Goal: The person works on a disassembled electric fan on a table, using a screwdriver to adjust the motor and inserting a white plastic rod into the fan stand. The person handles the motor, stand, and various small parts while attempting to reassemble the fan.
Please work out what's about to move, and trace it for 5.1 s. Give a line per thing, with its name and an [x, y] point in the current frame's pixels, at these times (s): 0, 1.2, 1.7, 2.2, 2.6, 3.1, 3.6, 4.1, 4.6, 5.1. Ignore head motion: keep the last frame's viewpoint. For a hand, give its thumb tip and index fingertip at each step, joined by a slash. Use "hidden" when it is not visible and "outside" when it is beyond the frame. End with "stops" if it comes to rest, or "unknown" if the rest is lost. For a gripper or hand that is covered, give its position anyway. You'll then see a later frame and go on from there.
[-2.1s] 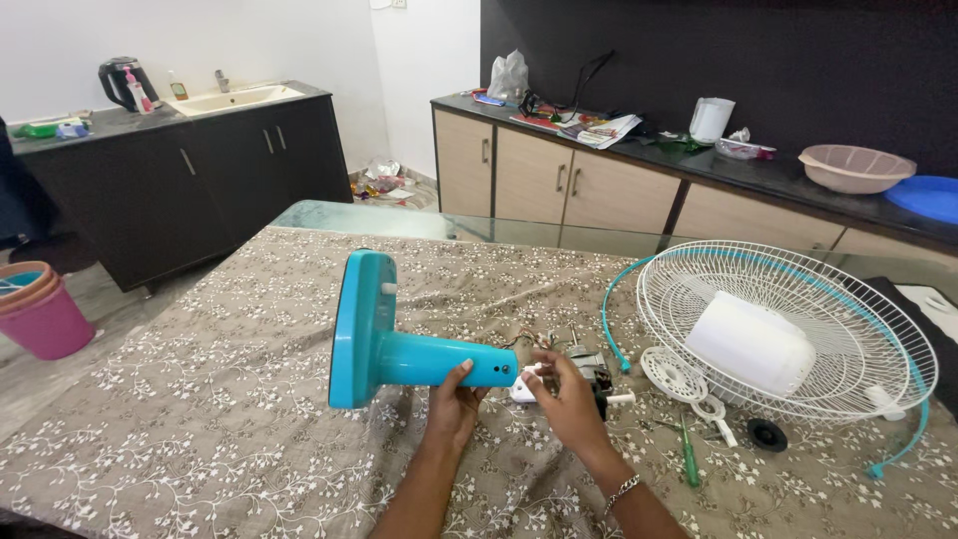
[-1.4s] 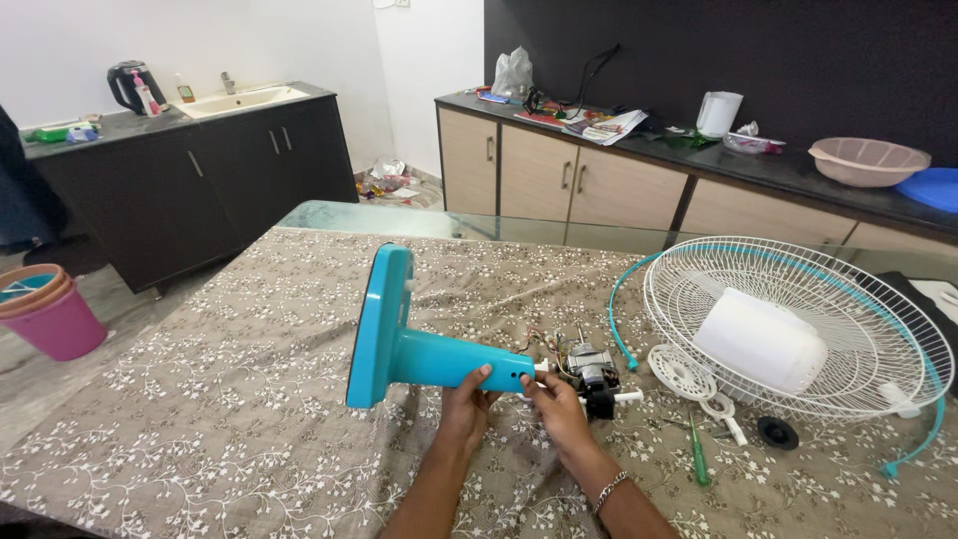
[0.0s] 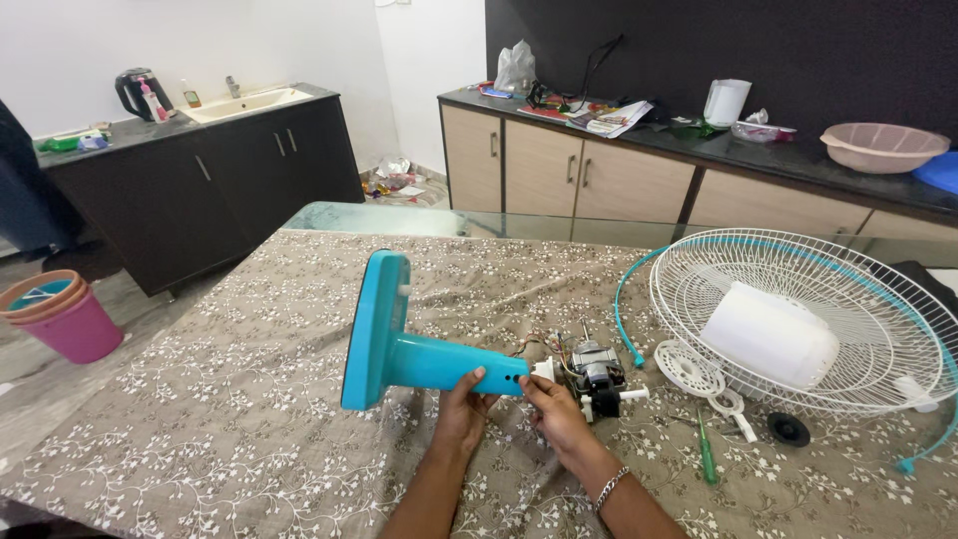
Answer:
white plastic rod with winged head: [744, 428] [744, 428] [744, 428] [744, 428] [744, 428] [740, 418] [679, 385] [517, 376] [503, 371] [505, 375]
left hand: [479, 370]/[473, 355] [475, 369]/[465, 356] [472, 370]/[463, 361] [460, 352]/[468, 349] [470, 359]/[475, 348] [472, 363]/[478, 350] stops
right hand: [524, 378]/[512, 382] [648, 373]/[644, 376] [778, 425]/[783, 428] [827, 450]/[831, 440] [768, 446]/[770, 429] [746, 431]/[753, 416] [675, 397]/[679, 389] [510, 382]/[515, 364] [504, 382]/[506, 364] [495, 393]/[510, 360]

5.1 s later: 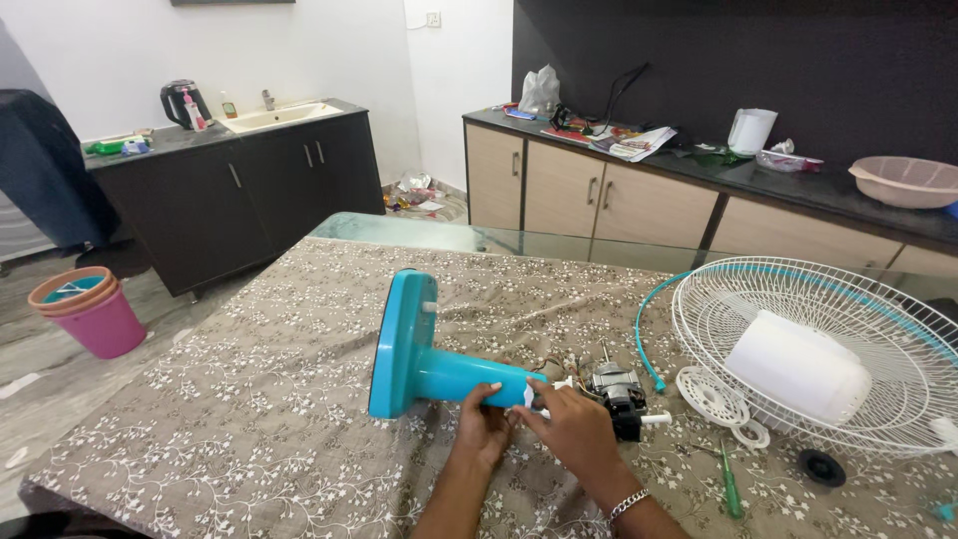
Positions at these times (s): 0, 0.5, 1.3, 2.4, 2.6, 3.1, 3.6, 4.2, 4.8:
teal fan stand: [437, 371] [435, 371] [435, 372] [440, 371] [456, 369] [448, 368] [436, 369] [431, 368] [440, 367]
fan motor with white neck bracket: [620, 394] [620, 394] [620, 394] [621, 399] [624, 401] [622, 402] [616, 407] [620, 418] [620, 418]
left hand: [494, 383]/[503, 367] [494, 387]/[502, 366] [495, 385]/[505, 366] [501, 383]/[509, 375] [516, 390]/[521, 382] [505, 384]/[515, 372] [491, 382]/[497, 374] stops
right hand: [517, 411]/[533, 378] [528, 412]/[550, 409] [555, 384]/[573, 362] [602, 412]/[627, 375] [605, 412]/[635, 376] [603, 412]/[628, 378] [586, 411]/[607, 376] [553, 382]/[546, 370] [553, 386]/[546, 379]

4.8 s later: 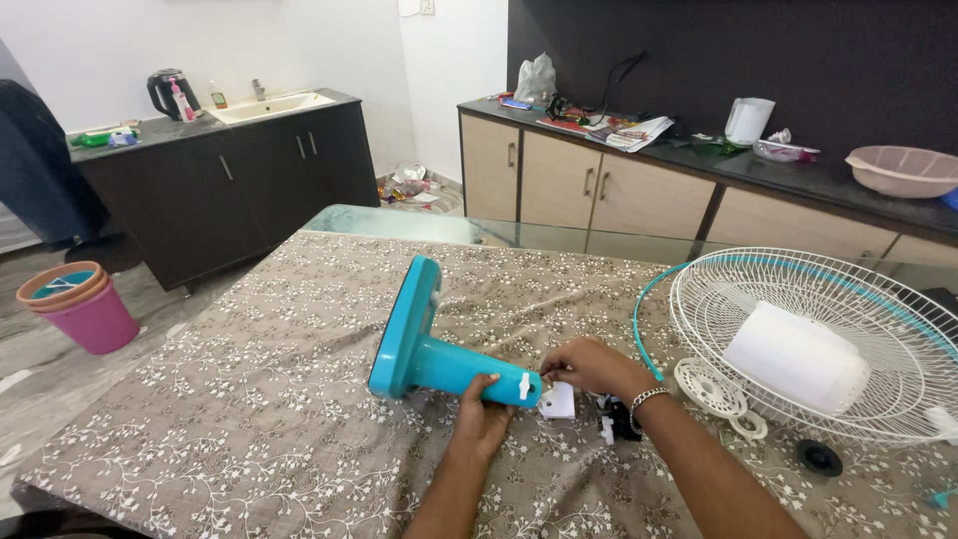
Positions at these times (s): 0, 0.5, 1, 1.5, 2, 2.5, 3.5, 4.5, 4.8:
left hand: [492, 375]/[495, 367] [493, 377]/[497, 358] [498, 382]/[504, 366] [499, 382]/[506, 366] [498, 380]/[504, 372] [497, 381]/[503, 372] [500, 382]/[506, 364] [502, 382]/[513, 368] [506, 379]/[513, 374]
right hand: [551, 379]/[544, 372] [551, 397]/[547, 379] [541, 374]/[539, 369] [559, 380]/[557, 372] [559, 361]/[549, 339] [561, 382]/[572, 345] [565, 392]/[547, 364] [599, 412]/[600, 369] [607, 406]/[623, 363]

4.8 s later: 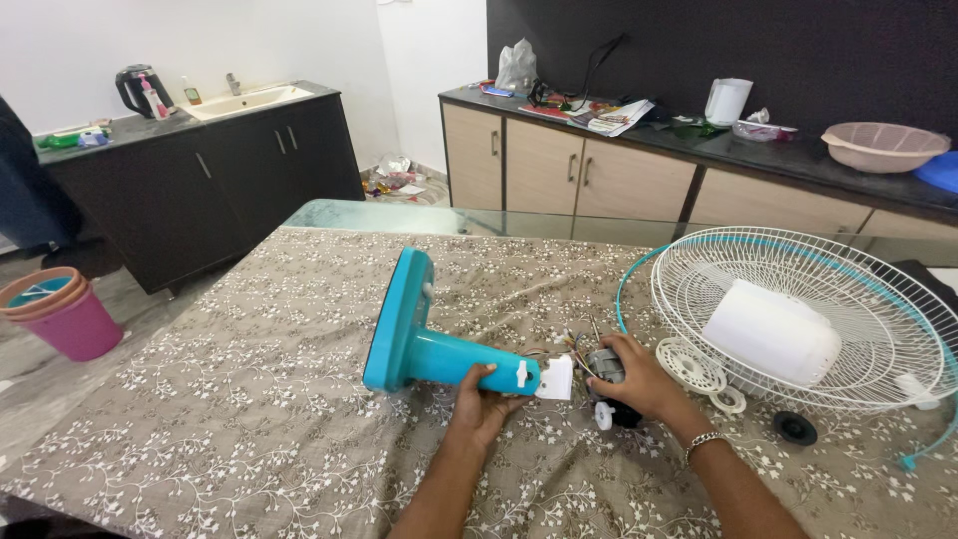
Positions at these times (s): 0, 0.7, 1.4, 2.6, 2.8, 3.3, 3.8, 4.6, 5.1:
teal fan stand: [430, 353] [449, 350] stops
white plastic rod with winged head: [522, 373] [542, 364] [535, 374] stops
long metal bolt: hidden hidden hidden [691, 422] [691, 422] [691, 422] [686, 419] [661, 373] [564, 404]
left hand: [491, 366]/[499, 361] [514, 356]/[518, 354] [503, 362]/[521, 361] [508, 367]/[529, 361] stops
right hand: [591, 387]/[606, 344] [591, 380]/[614, 344] [589, 390]/[612, 353] [594, 382]/[614, 347] [611, 369]/[618, 346] [673, 354]/[671, 354] [691, 431]/[693, 424] [674, 370]/[659, 361] [567, 410]/[555, 411]

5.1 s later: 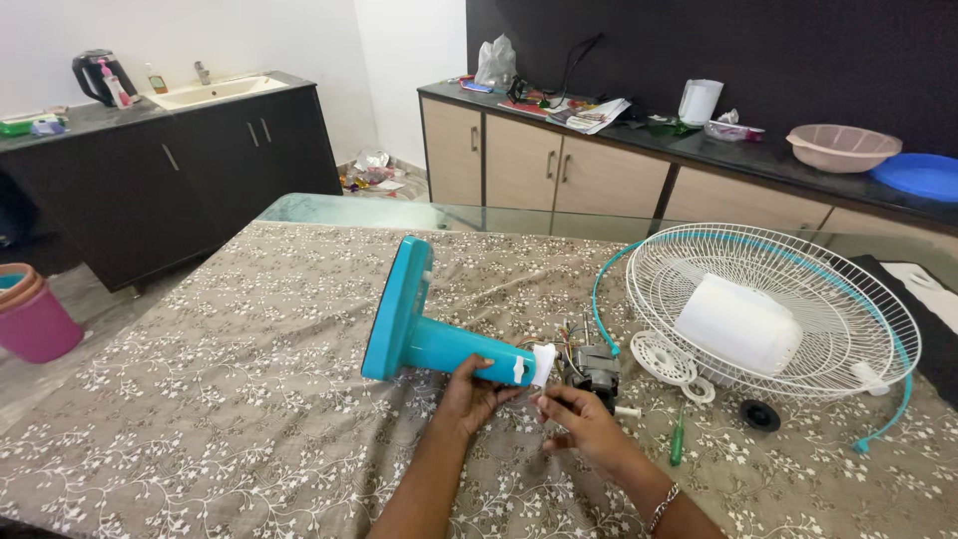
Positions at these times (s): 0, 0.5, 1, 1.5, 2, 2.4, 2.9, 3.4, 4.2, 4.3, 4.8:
long metal bolt: [540, 395] [527, 438] [541, 404] [549, 401] [545, 395] [550, 397] [552, 400] [549, 402] [523, 432] [523, 431] [536, 442]
right hand: [543, 402]/[531, 403] [526, 440]/[532, 458] [553, 407]/[539, 416] [558, 393]/[556, 420] [552, 393]/[550, 421] [564, 391]/[552, 420] [567, 393]/[551, 421] [560, 392]/[549, 421] [524, 438]/[522, 424] [526, 440]/[524, 424] [543, 450]/[540, 429]

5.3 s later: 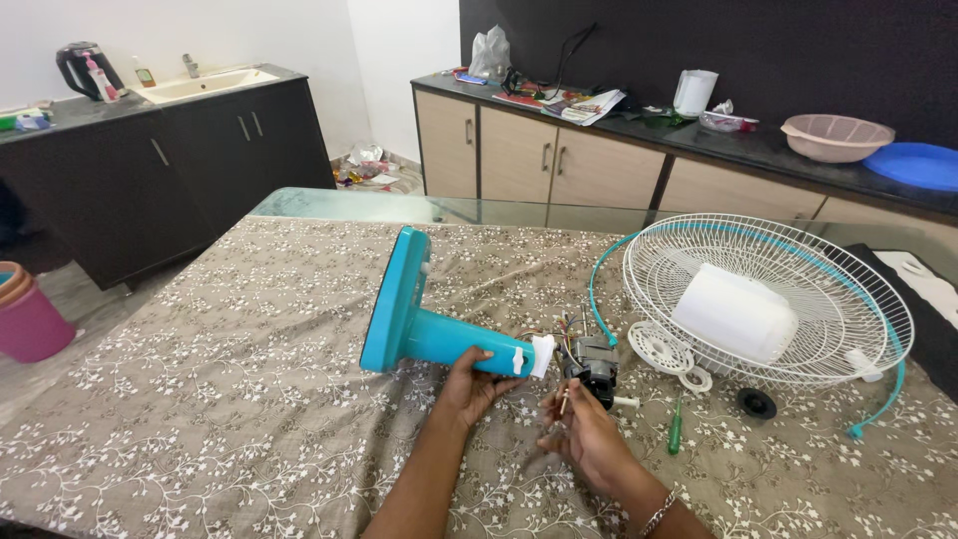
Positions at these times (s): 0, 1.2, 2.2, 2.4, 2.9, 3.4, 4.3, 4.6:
long metal bolt: [566, 398] [566, 393] [577, 386] [575, 390] [582, 386] [579, 387] [563, 395] [569, 393]
right hand: [579, 385]/[558, 405] [573, 389]/[566, 417] [584, 381]/[578, 404] [586, 380]/[567, 394] [604, 376]/[582, 403] [589, 378]/[576, 402] [561, 403]/[564, 409] [575, 387]/[572, 418]

